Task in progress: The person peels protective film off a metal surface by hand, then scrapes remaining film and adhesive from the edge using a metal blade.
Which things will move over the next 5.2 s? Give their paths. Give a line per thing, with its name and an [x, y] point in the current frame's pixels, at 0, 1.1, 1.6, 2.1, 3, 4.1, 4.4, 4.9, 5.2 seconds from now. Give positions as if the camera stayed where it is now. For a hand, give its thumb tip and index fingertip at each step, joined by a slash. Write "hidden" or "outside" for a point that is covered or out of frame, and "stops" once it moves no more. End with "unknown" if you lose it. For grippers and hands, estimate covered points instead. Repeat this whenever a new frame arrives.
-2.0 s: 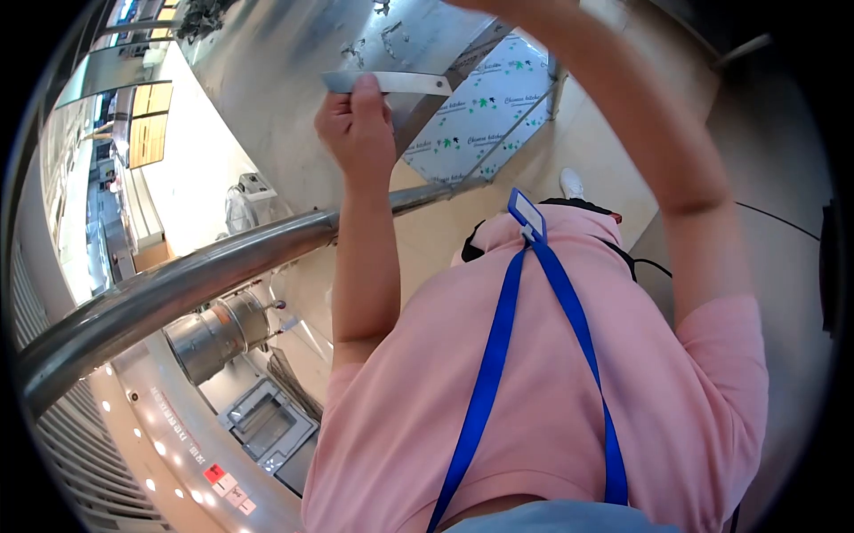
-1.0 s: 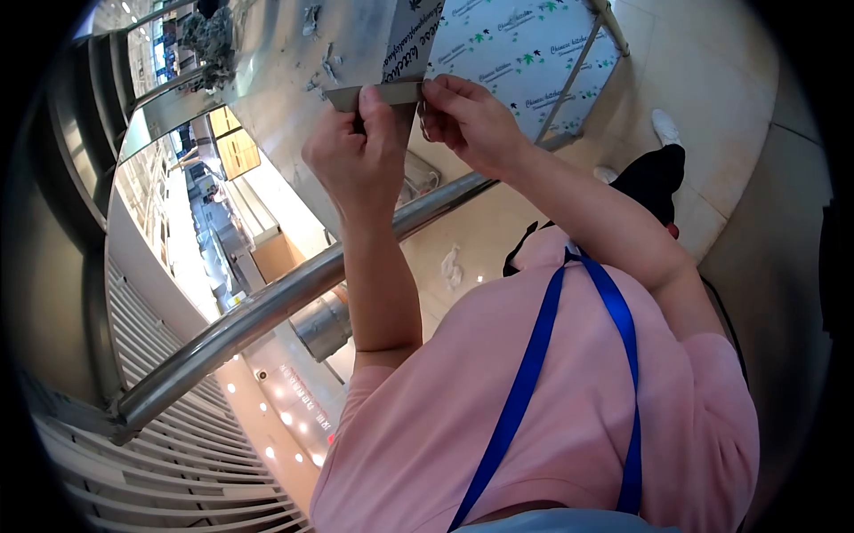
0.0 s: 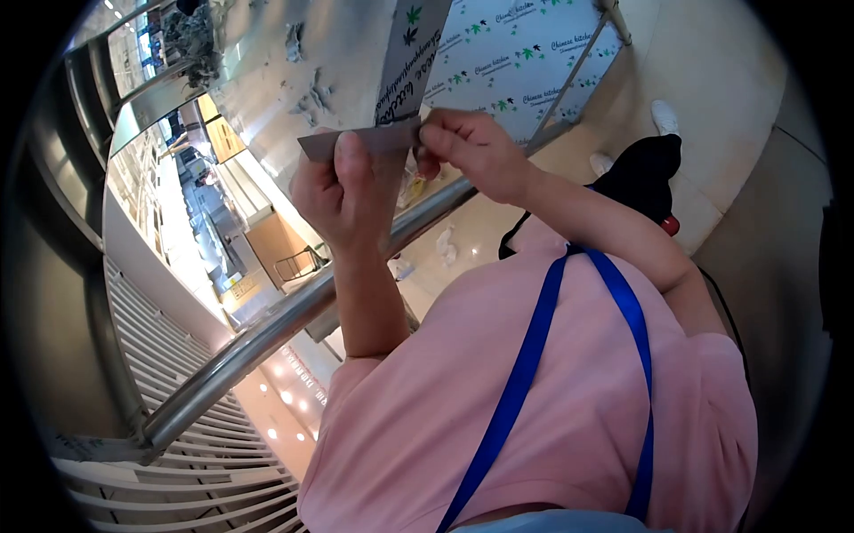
flat metal utility blade: [362, 140] [321, 224] [339, 214] [358, 204] [380, 137] [373, 134] stops
left hand: [345, 133]/[362, 144] [300, 229]/[316, 234] unknown
right hand: [425, 129]/[425, 156] [275, 111]/[289, 92] unknown

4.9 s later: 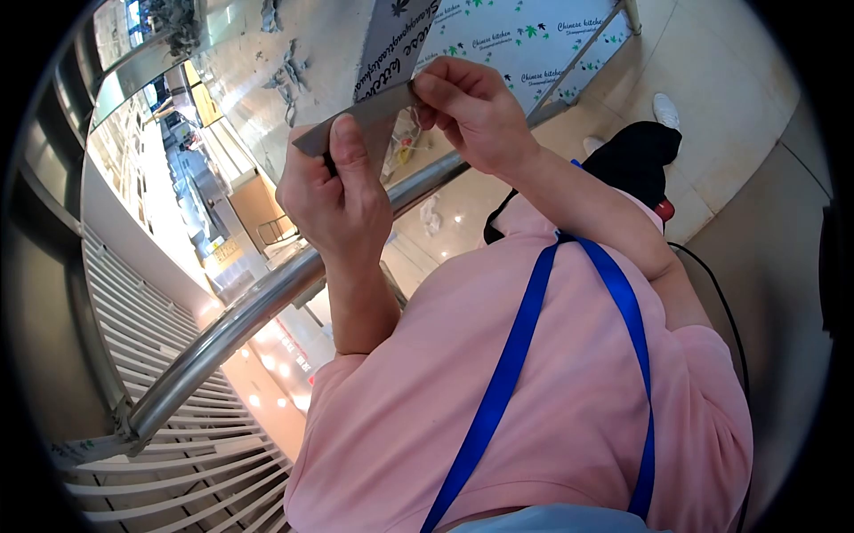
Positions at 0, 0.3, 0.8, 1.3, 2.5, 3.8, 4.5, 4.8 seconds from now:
flat metal utility blade: [356, 116] [353, 117] [345, 120] [346, 126] [305, 164] [310, 150] [308, 142] [334, 135]
left hand: [341, 119]/[347, 140] [336, 119]/[347, 142] [332, 125]/[341, 138] [327, 129]/[343, 141] [267, 176]/[292, 180] [277, 167]/[297, 170] [281, 161]/[300, 166] unknown
right hand: [420, 81]/[413, 99] [419, 78]/[413, 93] [411, 76]/[408, 90] [413, 115]/[409, 132] [408, 106]/[414, 91] [440, 84]/[440, 80] [245, 72]/[249, 73] unknown

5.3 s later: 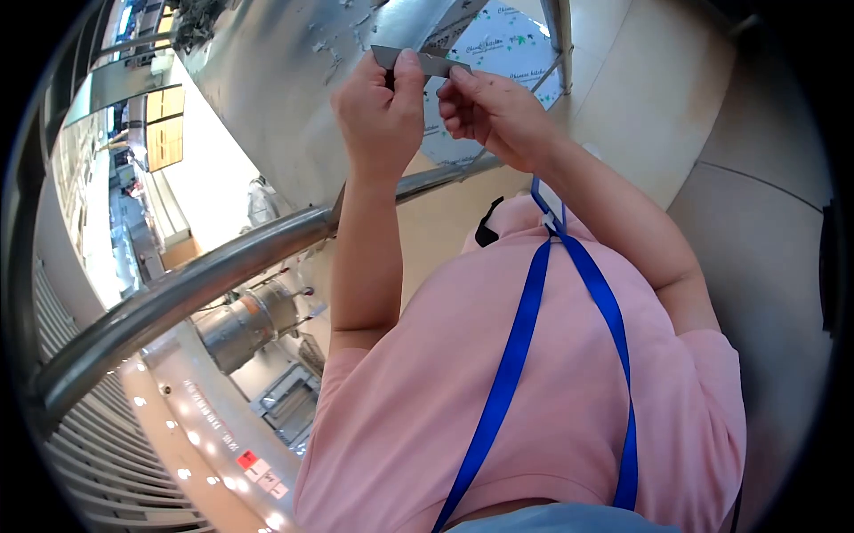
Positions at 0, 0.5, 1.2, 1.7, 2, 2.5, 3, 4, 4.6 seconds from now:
flat metal utility blade: [422, 63] [403, 48] [404, 44] [407, 43] [394, 75] [401, 50] [391, 46] [363, 65] [376, 53]
left hand: [406, 52]/[406, 71] [399, 33]/[394, 56] [411, 22]/[399, 47] [414, 22]/[404, 42] [390, 57]/[386, 75] [406, 30]/[395, 52] [392, 22]/[383, 44] [333, 54]/[347, 78] [354, 44]/[362, 66]
right hand: [459, 68]/[447, 97] [446, 51]/[436, 65] [445, 49]/[429, 65] [446, 47]/[427, 65] [431, 70]/[418, 93] [442, 47]/[429, 68] [435, 39]/[424, 60] [414, 57]/[404, 85] [426, 55]/[416, 80]

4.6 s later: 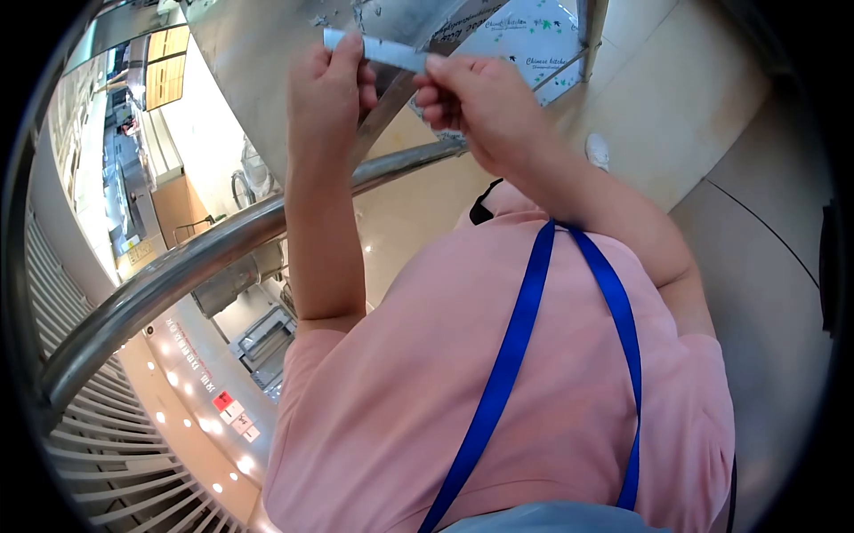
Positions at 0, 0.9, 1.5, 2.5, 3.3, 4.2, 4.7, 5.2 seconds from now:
flat metal utility blade: [382, 51] outside hidden hidden [429, 65] [422, 44] [429, 24] [406, 49]
left hand: [359, 37]/[366, 60] outside [233, 98]/[244, 99] [268, 149]/[289, 150] [415, 57]/[409, 79] [420, 29]/[403, 64] [408, 27]/[391, 53] [396, 30]/[390, 61]
right hand: [434, 60]/[419, 85] outside/[481, 17] outside [371, 22]/[344, 27] [481, 79]/[474, 89] [462, 46]/[457, 58] [486, 16]/[476, 28] [449, 57]/[445, 73]

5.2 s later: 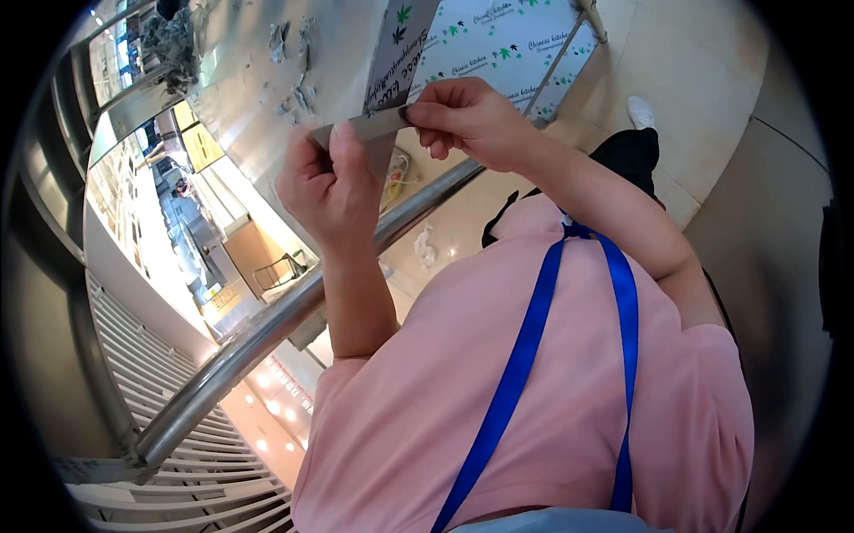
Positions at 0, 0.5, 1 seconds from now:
flat metal utility blade: [362, 127] [357, 121] [367, 96]
left hand: [336, 121]/[346, 152] [336, 118]/[345, 150] [343, 106]/[349, 132]
right hand: [412, 109]/[418, 124] [407, 91]/[413, 113] [419, 47]/[425, 68]

